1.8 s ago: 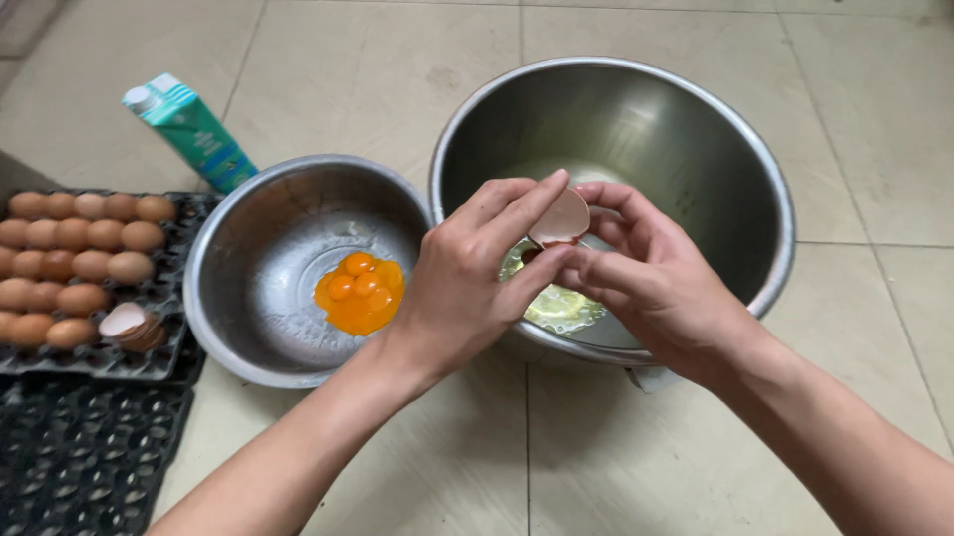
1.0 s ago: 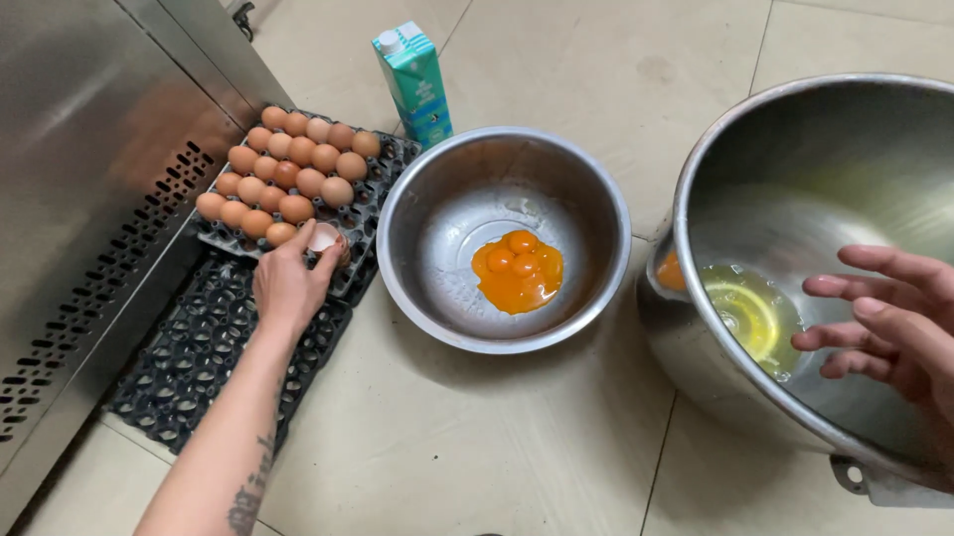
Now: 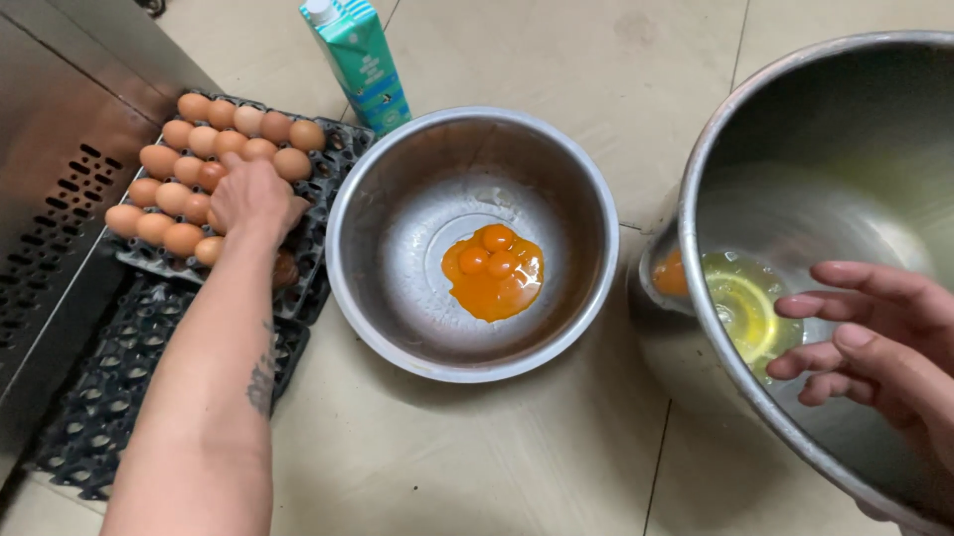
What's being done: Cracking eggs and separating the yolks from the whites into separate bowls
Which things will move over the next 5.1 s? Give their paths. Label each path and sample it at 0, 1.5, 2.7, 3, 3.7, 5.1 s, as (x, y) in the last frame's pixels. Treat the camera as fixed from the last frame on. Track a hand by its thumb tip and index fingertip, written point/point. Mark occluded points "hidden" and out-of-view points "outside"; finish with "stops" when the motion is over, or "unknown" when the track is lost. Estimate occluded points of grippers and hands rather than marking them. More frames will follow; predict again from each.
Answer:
brown egg: hidden (840, 412) (843, 412) (834, 410) (895, 396) (906, 331)
left hand: (318, 159)/(316, 159) (778, 460)/(884, 434) (782, 456)/(893, 435) (779, 457)/(884, 431) (834, 435)/(941, 405) (888, 346)/(886, 285)
right hand: (850, 335)/(823, 269) (783, 472)/(762, 448) (779, 469)/(779, 461) (776, 469)/(786, 465) (808, 468)/(767, 399) (895, 360)/(882, 276)

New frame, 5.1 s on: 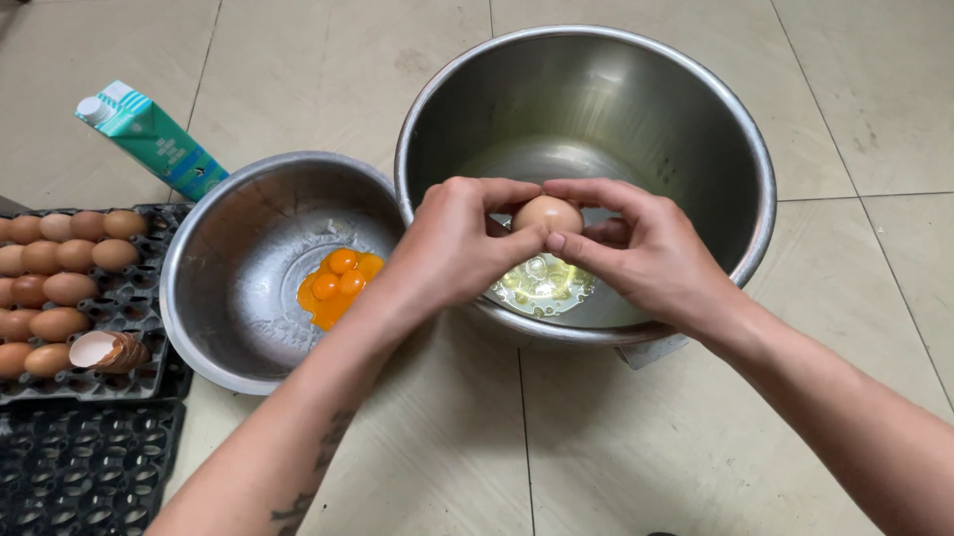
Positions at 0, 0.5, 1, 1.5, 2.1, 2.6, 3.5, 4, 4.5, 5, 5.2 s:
brown egg: (547, 220) (552, 219) (528, 183) (505, 165) (535, 163) (461, 158) (510, 176) (514, 189) (459, 150) (527, 193) (535, 193)
brown eggshell half: hidden hidden (589, 186) (593, 190) (570, 191) (584, 179) (622, 167) (563, 202) (575, 194) (574, 192) (585, 179)
left hand: (547, 234)/(551, 197) (556, 228)/(546, 193) (516, 189)/(523, 177) (496, 173)/(497, 153) (532, 207)/(541, 138) (476, 193)/(487, 112) (501, 215)/(535, 140) (511, 221)/(544, 150) (465, 204)/(483, 145) (531, 228)/(556, 158) (532, 222)/(551, 156)
right hand: (549, 242)/(542, 191) (560, 238)/(557, 192) (581, 210)/(580, 153) (575, 218)/(586, 158) (550, 221)/(586, 174) (569, 210)/(599, 156) (595, 202)/(605, 132) (547, 232)/(564, 174) (558, 224)/(583, 171) (557, 221)/(575, 160) (560, 210)/(573, 142)

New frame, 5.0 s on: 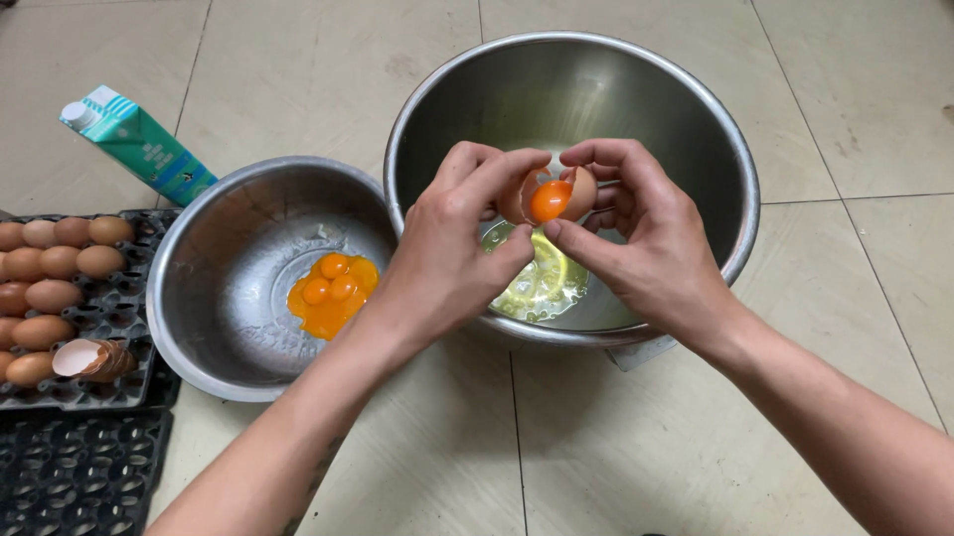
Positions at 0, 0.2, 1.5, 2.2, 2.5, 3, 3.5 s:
brown egg: (519, 197) (526, 196) (485, 184) (253, 206) (253, 233) (437, 199) (460, 221)
brown eggshell half: (565, 195) (575, 182) (549, 238) (579, 214) (552, 230) (524, 222) (463, 227)
left hand: (522, 231)/(547, 161) (524, 225)/(542, 159) (474, 212)/(507, 147) (264, 205)/(268, 177) (269, 254)/(265, 188) (451, 230)/(431, 162) (468, 250)/(454, 185)
right hand: (548, 224)/(565, 163) (551, 213)/(564, 145) (540, 275)/(512, 180) (560, 239)/(555, 176) (550, 255)/(535, 194) (524, 253)/(524, 194) (514, 269)/(513, 166)

